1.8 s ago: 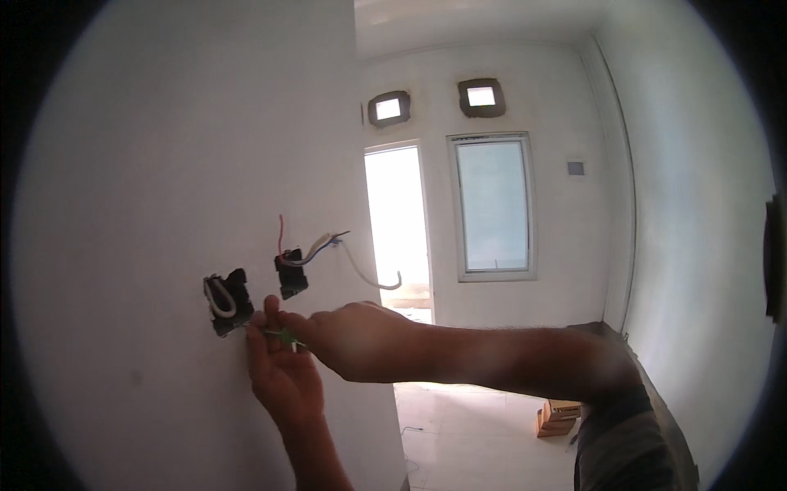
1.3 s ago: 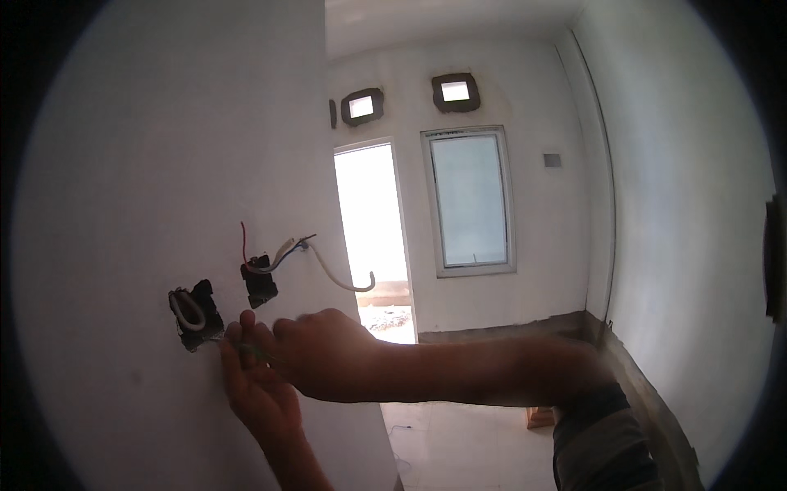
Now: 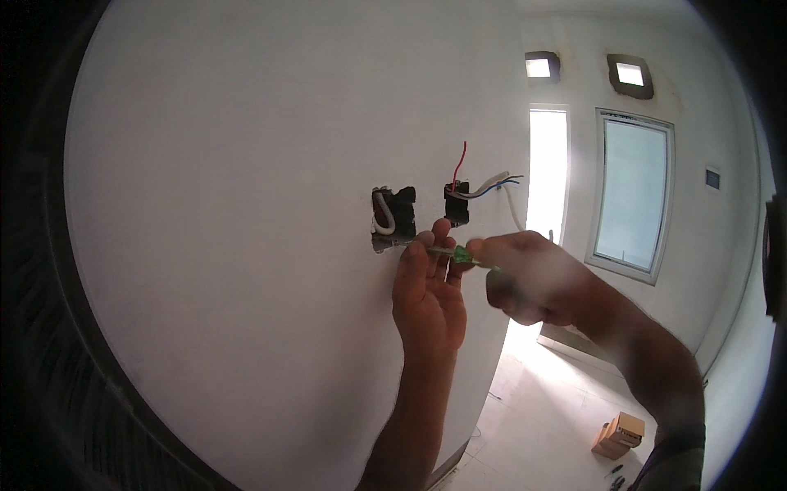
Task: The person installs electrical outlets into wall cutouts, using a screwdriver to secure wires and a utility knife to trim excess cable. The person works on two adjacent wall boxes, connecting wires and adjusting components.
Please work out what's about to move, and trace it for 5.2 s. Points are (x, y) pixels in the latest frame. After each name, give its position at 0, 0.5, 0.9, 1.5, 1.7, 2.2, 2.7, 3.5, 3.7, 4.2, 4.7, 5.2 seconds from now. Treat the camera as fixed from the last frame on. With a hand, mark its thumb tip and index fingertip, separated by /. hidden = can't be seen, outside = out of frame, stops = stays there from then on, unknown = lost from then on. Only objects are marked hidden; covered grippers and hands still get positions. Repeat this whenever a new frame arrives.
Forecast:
green-handled screwdriver: (461, 254) (448, 257) (449, 259) (451, 258) (451, 257) (453, 255) (471, 262) (482, 269) (512, 302) (532, 329) (468, 236) (453, 227)
left hand: (409, 252)/(429, 235) (384, 253)/(405, 232) (413, 246)/(409, 226) (414, 252)/(401, 227) (415, 265)/(402, 240) (405, 260)/(400, 241) (425, 263)/(434, 239) (433, 266)/(433, 258) (407, 254)/(406, 234) (417, 243)/(409, 237) (407, 221)/(414, 219) (409, 211)/(413, 206)
right hand: (473, 258)/(469, 258) (443, 278)/(427, 252) (442, 273)/(439, 249) (423, 278)/(427, 267) (432, 276)/(439, 248) (443, 274)/(445, 238) (487, 288)/(481, 277) (491, 281)/(490, 267) (518, 315)/(523, 299) (541, 339)/(539, 335) (475, 244)/(461, 222) (458, 236)/(440, 215)

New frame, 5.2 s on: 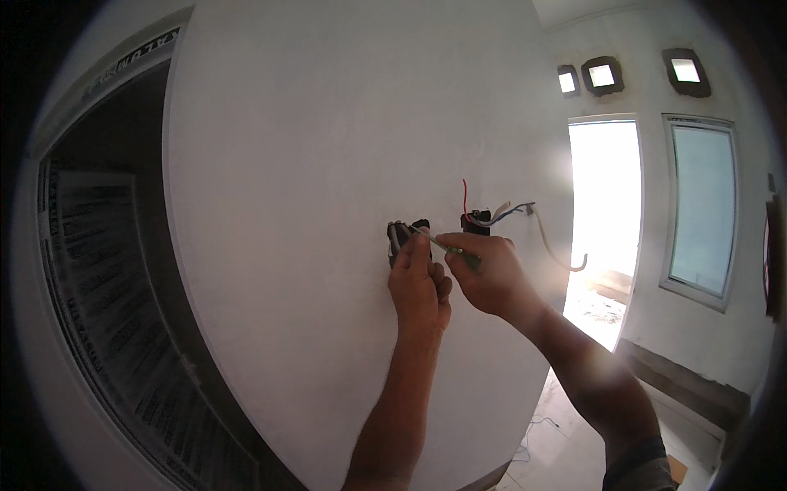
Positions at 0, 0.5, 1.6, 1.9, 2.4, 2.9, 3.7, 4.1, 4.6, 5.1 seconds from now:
green-handled screwdriver: (451, 249) hidden (458, 236) (453, 242) (455, 245) (449, 242) (461, 243) (459, 233) (467, 244) (458, 257)
left hand: (421, 236)/(428, 231) (422, 225)/(443, 221) (428, 225)/(443, 222) (431, 225)/(448, 223) (427, 226)/(450, 226) (420, 222)/(443, 224) (432, 221)/(456, 225) (432, 216)/(457, 220) (435, 225)/(457, 229) (432, 236)/(456, 240)
right hand: (454, 257)/(442, 239) (455, 256)/(447, 240) (462, 234)/(464, 236) (456, 250)/(445, 230) (453, 251)/(457, 244) (447, 247)/(451, 239) (470, 254)/(462, 243) (479, 253)/(471, 243) (470, 249)/(466, 243) (461, 263)/(458, 252)

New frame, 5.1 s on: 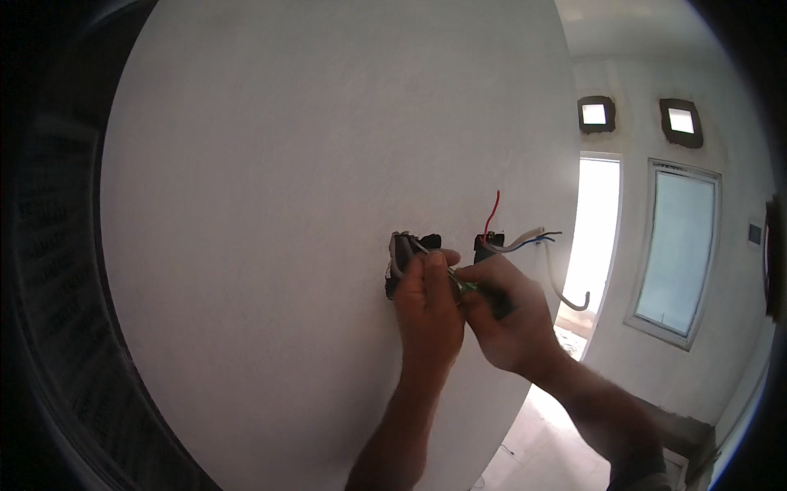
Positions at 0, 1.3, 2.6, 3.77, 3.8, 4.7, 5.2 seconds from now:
green-handled screwdriver: (462, 285) (405, 310) (470, 286) (470, 264) (480, 264) (484, 314) (476, 292)
left hand: (430, 254)/(456, 263) (411, 263)/(402, 285) (441, 250)/(457, 260) (437, 241)/(466, 245) (437, 242)/(466, 246) (454, 272)/(478, 272) (449, 262)/(473, 263)
right hand: (467, 293)/(463, 279) (405, 318)/(403, 301) (479, 284)/(469, 282) (481, 265)/(485, 262) (475, 268)/(479, 258) (488, 323)/(480, 301) (484, 309)/(478, 280)

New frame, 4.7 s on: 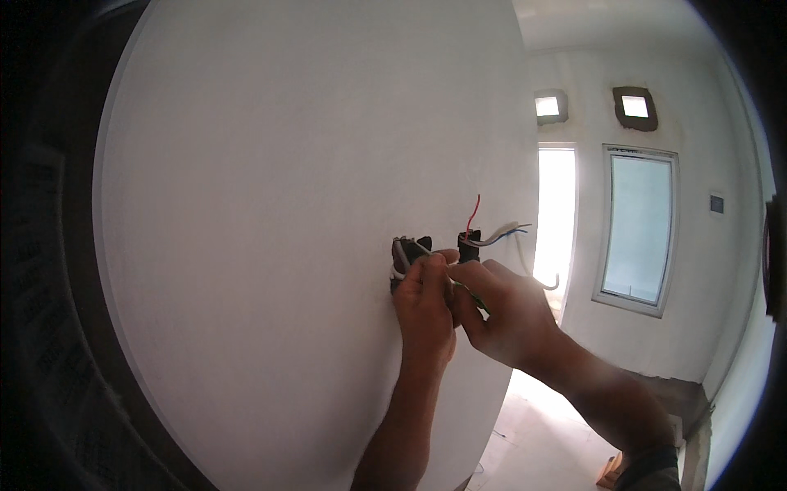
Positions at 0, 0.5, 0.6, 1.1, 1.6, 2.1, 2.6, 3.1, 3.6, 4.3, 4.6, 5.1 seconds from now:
green-handled screwdriver: (462, 288) (454, 271) (455, 272) (443, 270) (451, 255) (458, 241) (439, 245) (450, 233) (445, 240) (478, 275) (489, 300) (456, 304)
left hand: (432, 258)/(452, 257) (428, 250)/(447, 249) (429, 248)/(448, 249) (421, 246)/(441, 255) (418, 236)/(438, 235) (420, 238)/(440, 235) (417, 239)/(438, 229) (419, 228)/(441, 226) (419, 233)/(445, 228) (437, 258)/(441, 257) (402, 267)/(390, 256) (384, 238)/(380, 227)
right hand: (466, 297)/(458, 278) (462, 285)/(454, 262) (459, 283)/(453, 264) (445, 281)/(438, 262) (443, 270)/(443, 253) (454, 274)/(449, 248) (452, 271)/(453, 260) (433, 241)/(441, 226) (449, 252)/(454, 240) (479, 291)/(477, 265) (489, 310)/(487, 292) (458, 308)/(448, 296)

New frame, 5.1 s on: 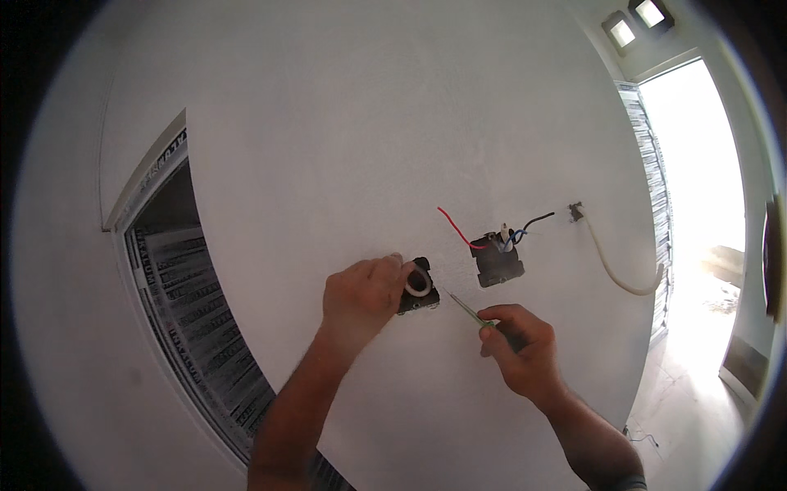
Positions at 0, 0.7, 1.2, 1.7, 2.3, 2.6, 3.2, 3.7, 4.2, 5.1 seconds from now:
green-handled screwdriver: (487, 327) (453, 291) (450, 273) (437, 278) (435, 285) (430, 279) (439, 268) (434, 282) (460, 273) (442, 267)
left hand: (405, 267)/(397, 259) (426, 271)/(442, 271) (427, 260)/(450, 257) (424, 270)/(442, 260) (420, 274)/(433, 264) (432, 265)/(450, 254) (423, 264)/(443, 253) (436, 265)/(451, 254) (432, 268)/(445, 257) (420, 254)/(438, 240)
right hand: (484, 332)/(481, 317) (455, 299)/(448, 283) (449, 274)/(454, 273) (435, 282)/(461, 279) (432, 283)/(452, 276) (449, 300)/(442, 285) (437, 287)/(451, 268) (439, 299)/(442, 281) (480, 293)/(478, 274) (435, 273)/(471, 283)

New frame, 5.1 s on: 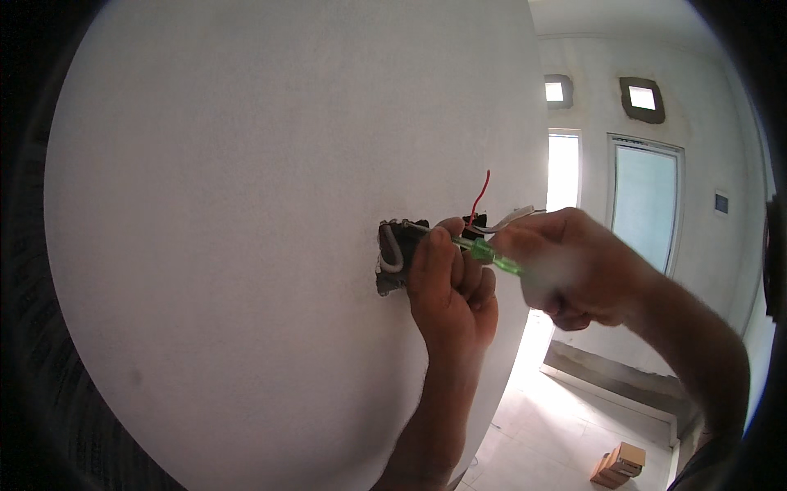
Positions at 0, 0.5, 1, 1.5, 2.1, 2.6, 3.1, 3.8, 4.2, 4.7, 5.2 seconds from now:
green-handled screwdriver: (480, 249) (485, 235) (497, 238) (493, 263) (481, 262) (493, 250) (485, 242) (483, 227) (470, 244) (459, 264) (470, 261)
left hand: (431, 231)/(460, 220) (428, 227)/(458, 212) (429, 233)/(448, 214) (440, 248)/(462, 233) (426, 246)/(452, 230) (432, 236)/(462, 226) (412, 231)/(446, 217) (416, 221)/(448, 208) (414, 231)/(447, 220) (406, 247)/(434, 235) (418, 242)/(446, 232)
right hand: (500, 253)/(501, 268) (511, 232)/(502, 257) (519, 259)/(488, 224) (518, 284)/(510, 276) (504, 268)/(500, 284) (503, 269)/(513, 266) (520, 274)/(500, 226) (495, 256)/(494, 246) (508, 284)/(481, 221) (480, 295)/(478, 267) (480, 283)/(463, 245)

